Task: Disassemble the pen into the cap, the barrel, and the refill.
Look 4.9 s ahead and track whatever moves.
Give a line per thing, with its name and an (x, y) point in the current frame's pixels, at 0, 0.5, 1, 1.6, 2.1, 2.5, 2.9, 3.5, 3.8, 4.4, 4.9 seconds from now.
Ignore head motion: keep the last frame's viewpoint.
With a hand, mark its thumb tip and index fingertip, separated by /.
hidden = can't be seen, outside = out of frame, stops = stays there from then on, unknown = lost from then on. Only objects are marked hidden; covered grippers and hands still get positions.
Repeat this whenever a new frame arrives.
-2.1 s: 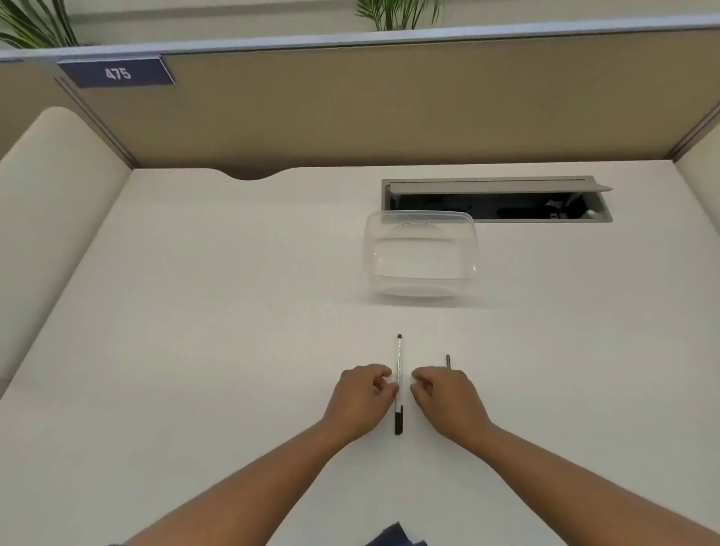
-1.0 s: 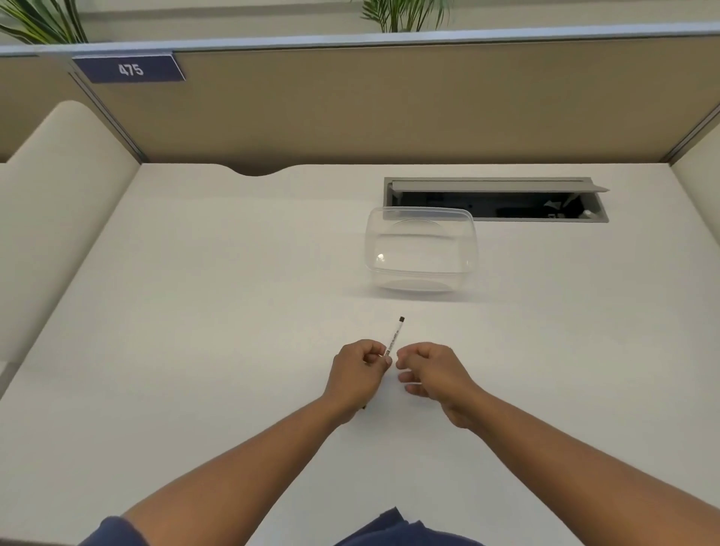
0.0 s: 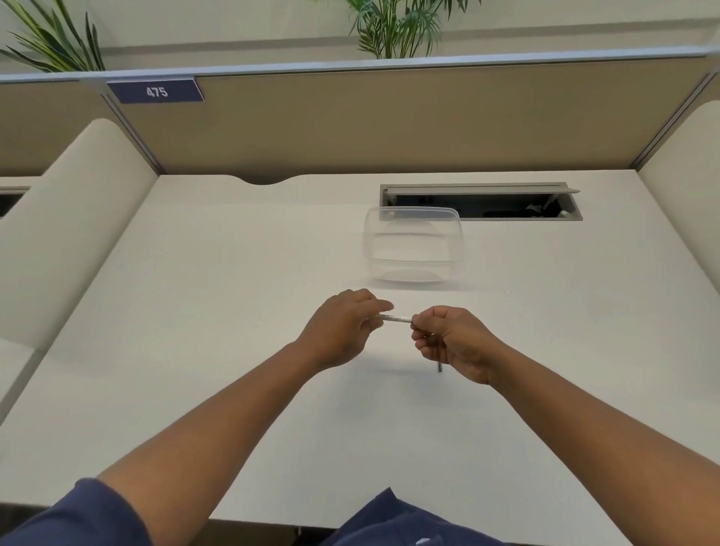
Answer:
white pen barrel with black end: (369, 315) (363, 319) (369, 310) (364, 312) (365, 299) (368, 304) (363, 293) (363, 296) (364, 295) (369, 305) (367, 298)
left hand: (380, 321)/(391, 305) (394, 327)/(400, 324) (390, 323)/(404, 325) (396, 324)/(400, 329) (400, 310)/(400, 314) (405, 310)/(397, 326) (404, 298)/(397, 315) (400, 296)/(398, 311) (403, 296)/(401, 309) (403, 311)/(398, 329) (404, 304)/(400, 320)
right hand: (414, 322)/(414, 328) (412, 330)/(409, 341) (417, 336)/(404, 361) (414, 332)/(430, 357) (419, 318)/(438, 334) (417, 313)/(440, 333) (416, 304)/(427, 326) (416, 296)/(415, 315) (412, 296)/(413, 321) (415, 316)/(435, 331) (416, 311)/(427, 331)

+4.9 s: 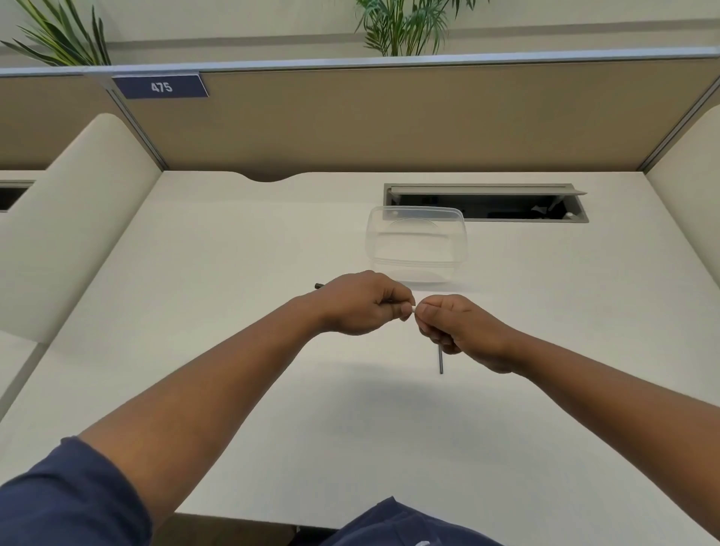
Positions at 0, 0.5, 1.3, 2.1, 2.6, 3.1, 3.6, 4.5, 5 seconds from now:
white pen barrel with black end: (368, 298) (370, 310) (375, 321) (373, 303) (376, 322) (371, 313) (369, 326) (370, 319) (371, 319)
left hand: (406, 305)/(401, 322) (407, 317)/(401, 335) (413, 329)/(406, 347) (412, 314)/(413, 317) (416, 328)/(411, 348) (414, 319)/(408, 330) (413, 325)/(410, 339) (411, 323)/(408, 326) (410, 323)/(409, 325)
right hand: (418, 313)/(429, 333) (420, 325)/(434, 336) (427, 336)/(441, 345) (426, 318)/(435, 343) (427, 334)/(448, 352) (426, 319)/(422, 345) (426, 329)/(424, 345) stops

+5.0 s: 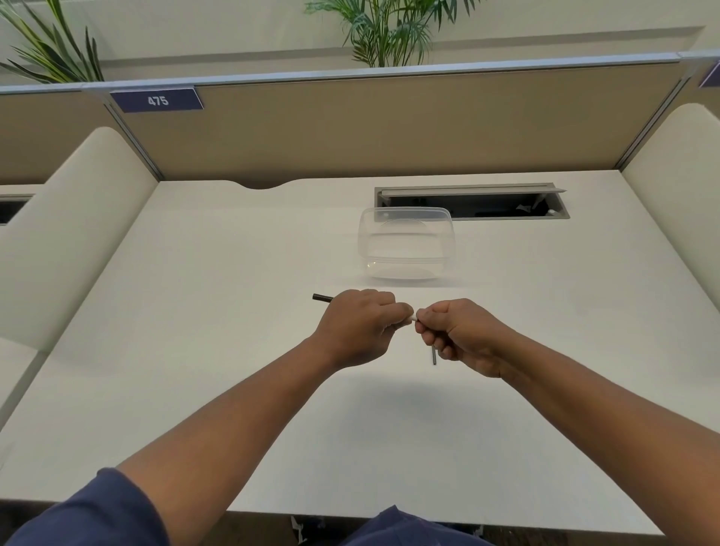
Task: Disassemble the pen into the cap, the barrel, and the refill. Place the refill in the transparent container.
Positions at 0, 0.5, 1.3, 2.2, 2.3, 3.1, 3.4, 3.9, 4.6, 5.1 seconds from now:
white pen barrel with black end: (364, 310) (369, 316) (366, 309) (370, 324) (373, 326) (367, 316) (368, 314) (364, 317) (359, 319) (368, 324)
short black pen cap: hidden hidden hidden hidden hidden hidden hidden hidden (421, 322) (463, 331)
left hand: (401, 312)/(401, 315) (406, 310)/(402, 328) (404, 310)/(395, 322) (409, 318)/(408, 336) (411, 320)/(408, 339) (411, 320)/(407, 329) (413, 316)/(403, 330) (408, 315)/(397, 326) (404, 320)/(391, 329) (405, 326)/(403, 334)
right hand: (418, 315)/(418, 331) (423, 314)/(424, 322) (421, 312)/(416, 331) (422, 318)/(421, 335) (424, 323)/(424, 331) (422, 321)/(425, 341) (425, 318)/(428, 336) (423, 321)/(419, 329) (431, 325)/(429, 328) (468, 342)/(469, 347)

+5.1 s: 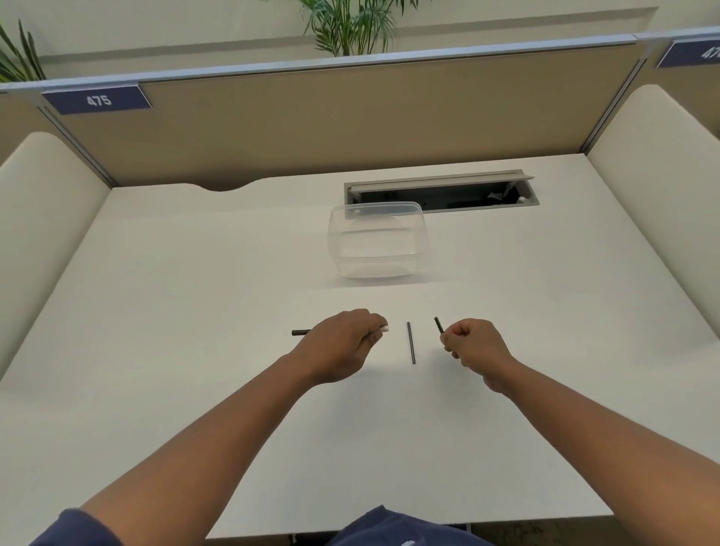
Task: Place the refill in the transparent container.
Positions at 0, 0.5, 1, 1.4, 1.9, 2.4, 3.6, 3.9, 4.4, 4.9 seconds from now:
white pen barrel with black end: (341, 331) (341, 334) (342, 331) (344, 332) (347, 336) (340, 336) (367, 316) (393, 304) (397, 313) (390, 321)
left hand: (378, 331)/(378, 338) (376, 335)/(380, 338) (376, 332)/(377, 337) (378, 333)/(381, 337) (373, 331)/(381, 328) (370, 332)/(365, 332) (360, 296)/(354, 295) (351, 331)/(345, 317) (350, 342)/(344, 322) (346, 342)/(343, 324)
right hand: (446, 339)/(447, 344) (446, 344)/(447, 345) (444, 344)/(448, 344) (444, 335)/(451, 343) (390, 329)/(394, 334) (382, 330)/(386, 334) (368, 335)/(373, 326) (390, 324)/(389, 315) (393, 325)/(389, 322) (390, 331)/(389, 330)

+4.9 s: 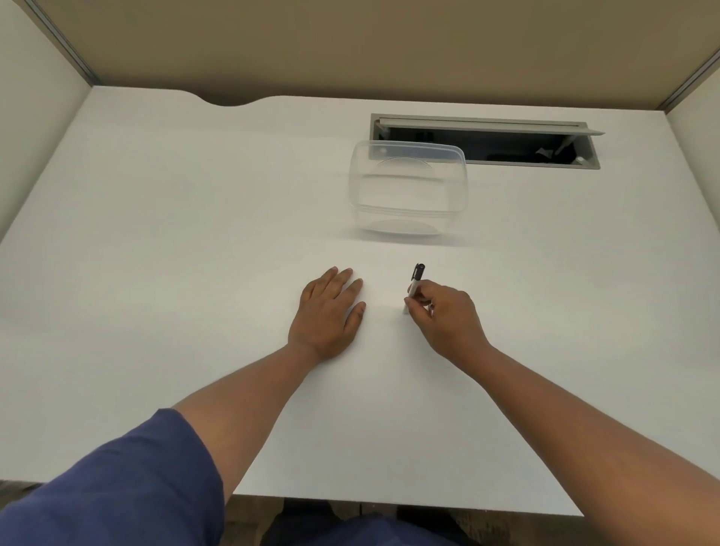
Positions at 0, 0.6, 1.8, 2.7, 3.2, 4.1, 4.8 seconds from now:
white pen barrel with black end: (413, 288) (416, 287) (406, 287) (368, 296) (366, 300) (356, 305) (353, 307)
left hand: (358, 304)/(355, 282) (355, 303)/(354, 282) (412, 274)/(409, 259) (348, 277)/(343, 275) (376, 312)/(373, 273) (359, 309)/(379, 301) (361, 308)/(378, 301)
right hand: (412, 299)/(410, 299) (414, 297)/(412, 300) (406, 297)/(411, 306) (408, 327)/(400, 319) (420, 320)/(422, 331) (423, 319)/(417, 324) (424, 317)/(411, 312)

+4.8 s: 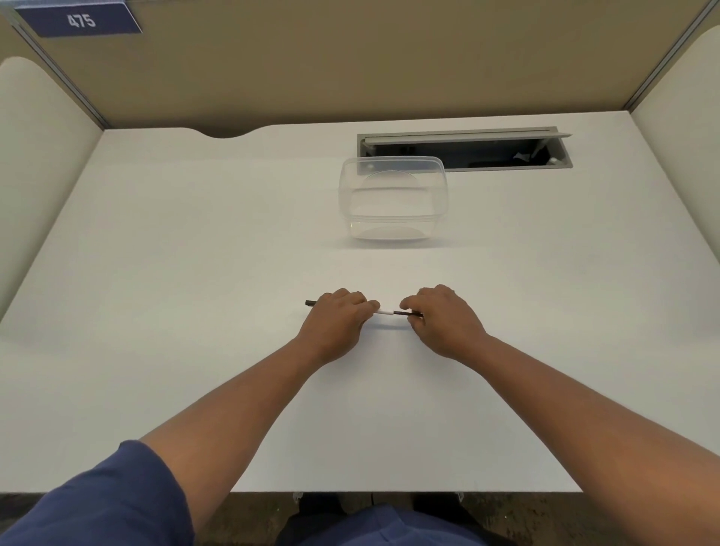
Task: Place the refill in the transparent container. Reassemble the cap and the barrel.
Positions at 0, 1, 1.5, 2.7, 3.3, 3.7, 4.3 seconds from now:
white pen barrel with black end: (350, 308) (345, 304) (347, 280) (350, 272) (350, 290) (359, 304) (360, 306)
thin black pen refill: (409, 314) (410, 258) (393, 197) (391, 217) stops
left hand: (357, 309)/(372, 302) (357, 303)/(369, 301) (353, 281)/(368, 277) (356, 277)/(370, 270) (365, 290)/(374, 288) (371, 302)/(383, 295) (369, 300)/(378, 300)
right hand: (415, 312)/(404, 309) (420, 258)/(412, 259) (405, 195)/(396, 201) (391, 201)/(390, 199) (415, 275)/(414, 275) (429, 313)/(434, 316) (422, 311)/(418, 305)

